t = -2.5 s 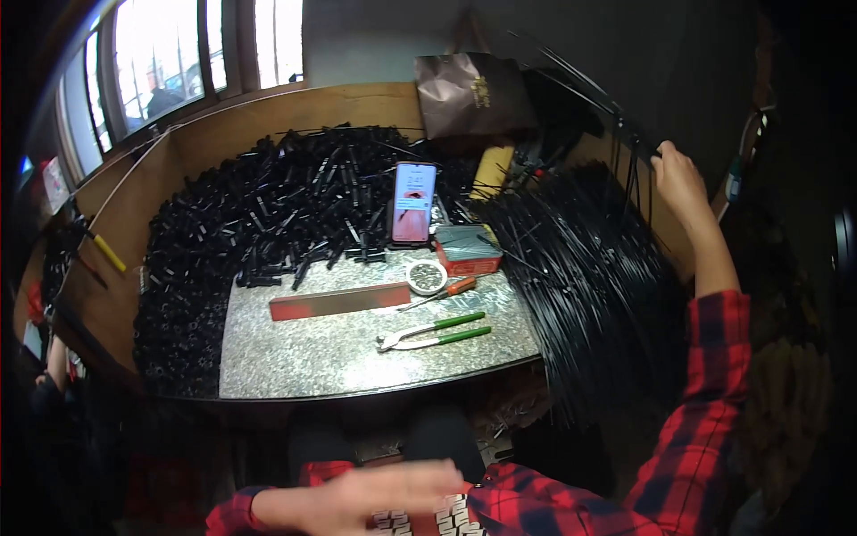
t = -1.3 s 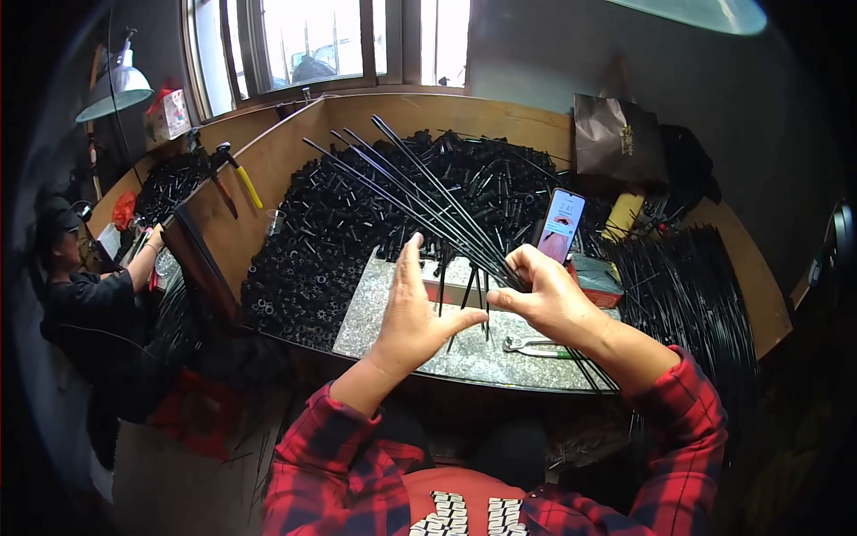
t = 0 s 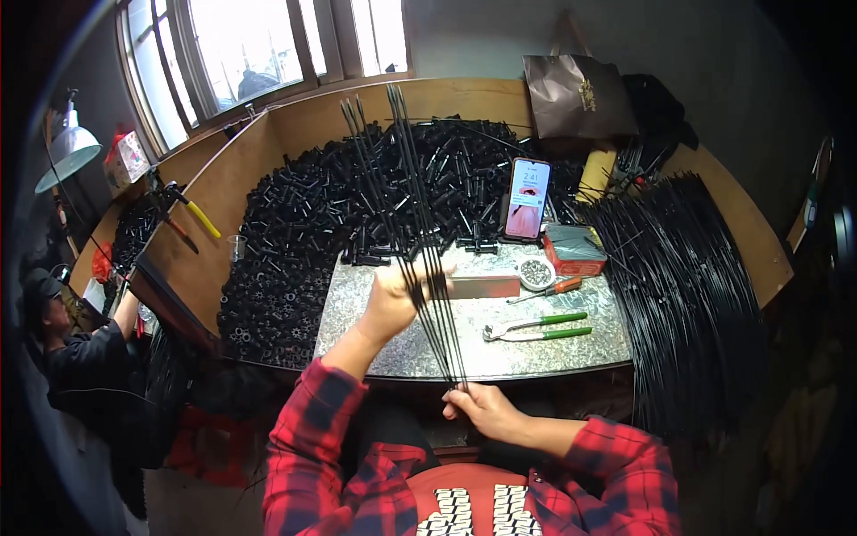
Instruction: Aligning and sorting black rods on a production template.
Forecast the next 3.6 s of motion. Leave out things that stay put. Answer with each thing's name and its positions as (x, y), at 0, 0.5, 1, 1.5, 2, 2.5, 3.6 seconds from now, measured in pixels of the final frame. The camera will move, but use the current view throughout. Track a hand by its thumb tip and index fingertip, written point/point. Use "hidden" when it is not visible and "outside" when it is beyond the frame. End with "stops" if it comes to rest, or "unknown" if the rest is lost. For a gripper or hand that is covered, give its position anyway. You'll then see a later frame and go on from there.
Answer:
bundle of black umbrella ribs: (420, 275) (437, 337) (435, 335) (437, 333) stops
single black umbrella rib: hidden hidden hidden hidden hidden (714, 175) (506, 324)
left hand: (439, 284)/(451, 266) (452, 404)/(460, 351) (454, 400)/(457, 354) (452, 399)/(455, 354) (460, 393)/(455, 345) stops
right hand: (451, 395)/(451, 406) (456, 409)/(462, 405) (563, 365)/(566, 356) (694, 280)/(699, 281) (695, 268)/(696, 269) (722, 199)/(722, 201) (490, 372)/(492, 373)

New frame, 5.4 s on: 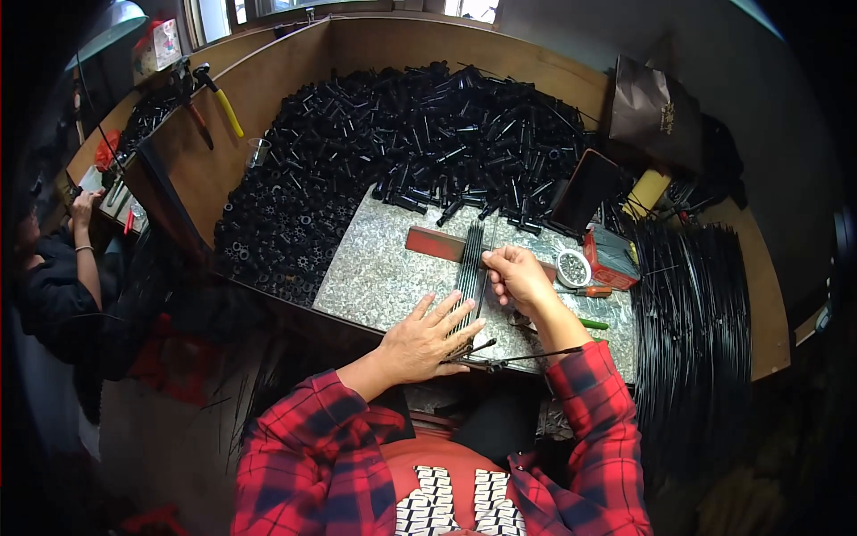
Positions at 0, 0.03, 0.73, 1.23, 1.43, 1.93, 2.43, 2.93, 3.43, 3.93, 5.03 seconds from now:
left hand: (467, 367)/(481, 320) (466, 367)/(481, 320) (466, 370)/(481, 319) (461, 374)/(474, 316) (454, 352)/(473, 315) (450, 359)/(474, 316) (453, 366)/(476, 313) (462, 370)/(468, 314) stops
right hand: (482, 253)/(486, 265) (485, 254)/(489, 265) (561, 246)/(558, 247) (623, 260)/(624, 259) (623, 262)/(623, 262) (623, 261)/(624, 261) (612, 245)/(607, 234) (510, 248)/(502, 236) (508, 247)/(504, 238) (512, 242)/(511, 238) (509, 240)/(507, 238)

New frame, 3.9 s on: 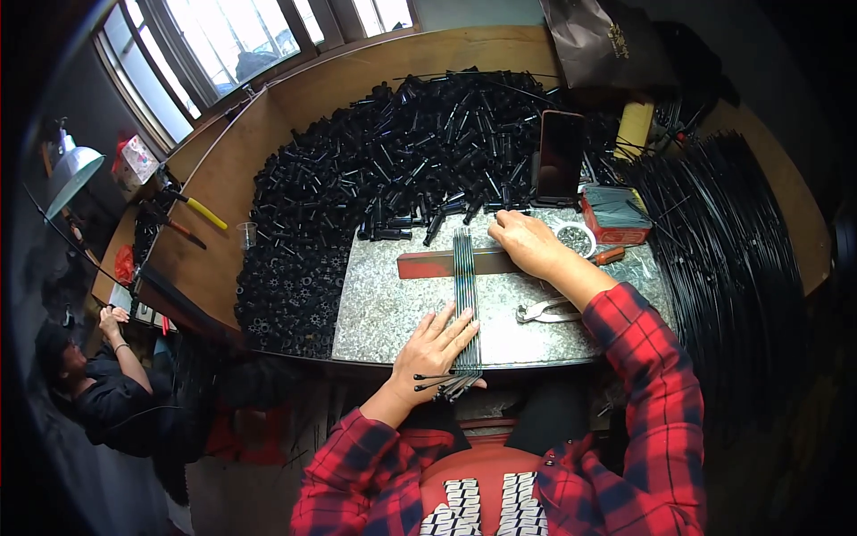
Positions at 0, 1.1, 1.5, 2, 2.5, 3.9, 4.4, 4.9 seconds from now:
right hand: (503, 237)/(502, 233) (499, 236)/(498, 234) (493, 235)/(491, 232) (543, 212)/(535, 206) (632, 211)/(634, 215) (508, 235)/(506, 230) stops

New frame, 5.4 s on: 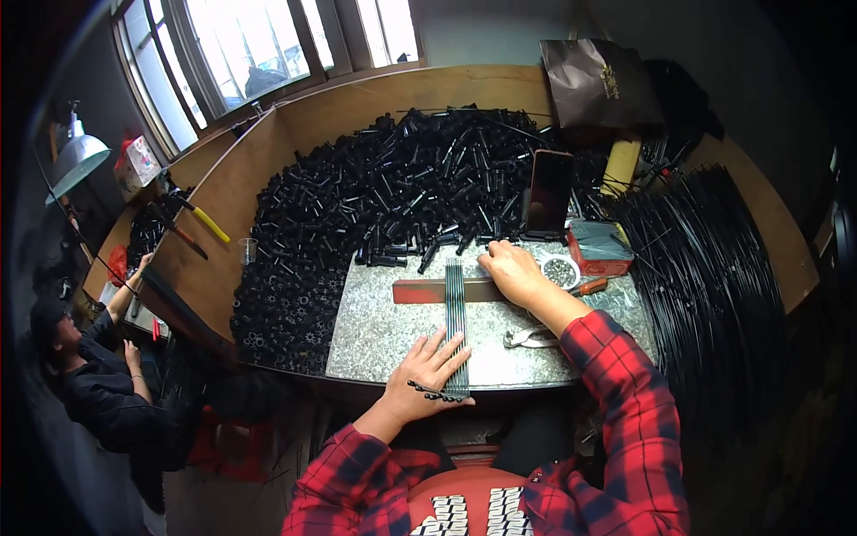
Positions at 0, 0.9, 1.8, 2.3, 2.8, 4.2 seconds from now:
bundle of black umbrella ribs: (455, 327) (459, 326) (461, 328) (460, 325) (459, 327) (439, 347)
left hand: (472, 400)/(468, 349) (475, 400)/(469, 348) (478, 400)/(474, 346) (480, 396)/(474, 345) (479, 397)/(473, 344) (468, 381)/(480, 360)
right hand: (492, 266)/(492, 265) (486, 266)/(483, 261) (490, 266)/(470, 255) (603, 232)/(600, 229) (619, 247)/(621, 241) (549, 385)/(515, 370)

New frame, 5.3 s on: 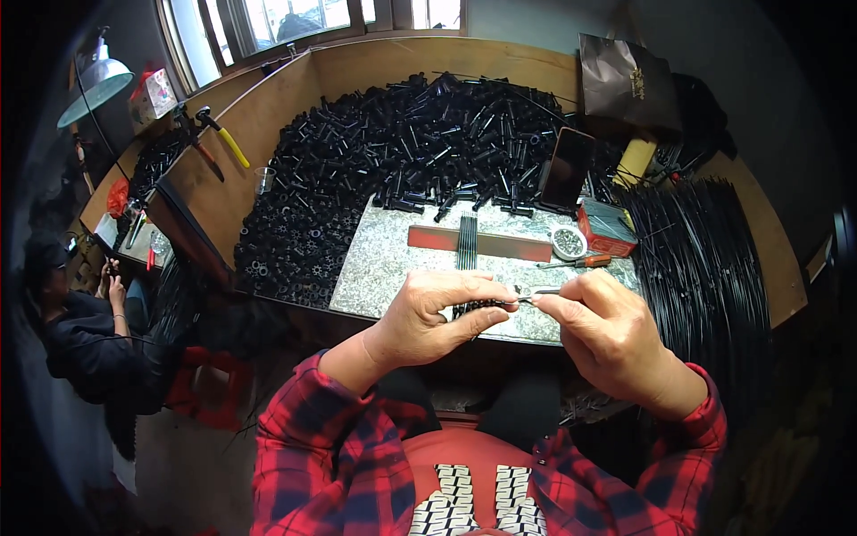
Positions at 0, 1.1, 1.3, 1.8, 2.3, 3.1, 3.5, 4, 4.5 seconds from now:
bundle of black umbrella ribs: (466, 269) (460, 273) (458, 271) (456, 271) (467, 316) (410, 268) (406, 345) (453, 341) (555, 263)
short thin metal wire: (525, 300) (524, 305) (519, 306) (465, 314) (456, 290) hidden hidden hidden hidden
left hand: (499, 315)/(512, 296) (501, 348)/(512, 312) (495, 358)/(509, 309) (495, 360)/(510, 307) (467, 362)/(477, 306) (429, 269)/(436, 276) (383, 325)/(396, 325) (433, 336)/(450, 333) (413, 382)/(413, 377)
right hand: (571, 319)/(546, 299) (567, 329)/(549, 311) (559, 323)/(540, 306) (519, 324)/(505, 302) (498, 295)/(494, 285) (578, 295)/(574, 269) (439, 392)/(433, 397) (522, 316)/(488, 319) (563, 214)/(543, 243)

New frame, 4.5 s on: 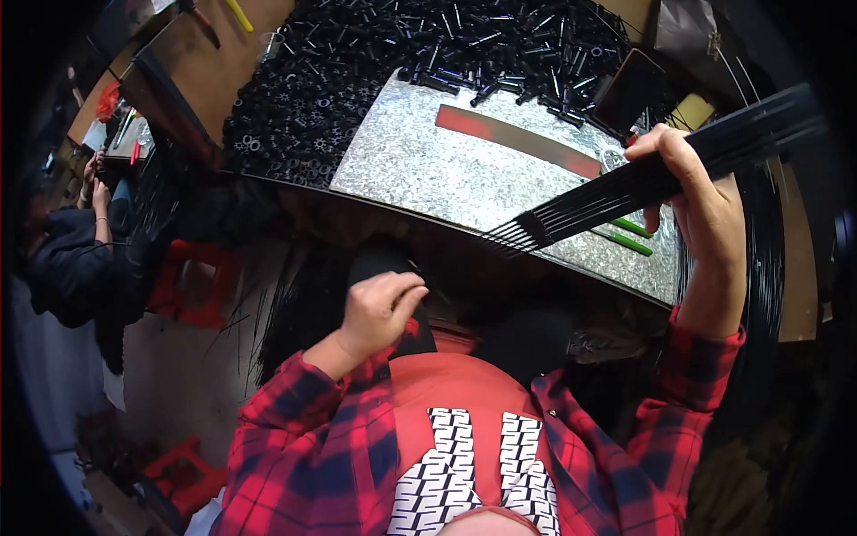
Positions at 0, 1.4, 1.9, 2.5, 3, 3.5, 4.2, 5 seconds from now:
bundle of black umbrella ribs: (643, 182) (497, 261) (501, 264) (499, 255) (497, 259) (495, 265) (509, 291) (499, 246)
left hand: (422, 289)/(422, 283) (430, 347)/(442, 326) (433, 351)/(435, 340) (431, 352)/(435, 341) (426, 307)/(431, 303) (506, 166)/(522, 125) (560, 249)/(589, 225) (478, 206)/(485, 196)
right hand: (668, 129)/(630, 154) (465, 289)/(470, 287) (469, 285)/(474, 289) (467, 286)/(472, 284) (468, 286)/(476, 287) (464, 291)/(473, 291) (480, 262)/(464, 250) (482, 242)/(474, 240)

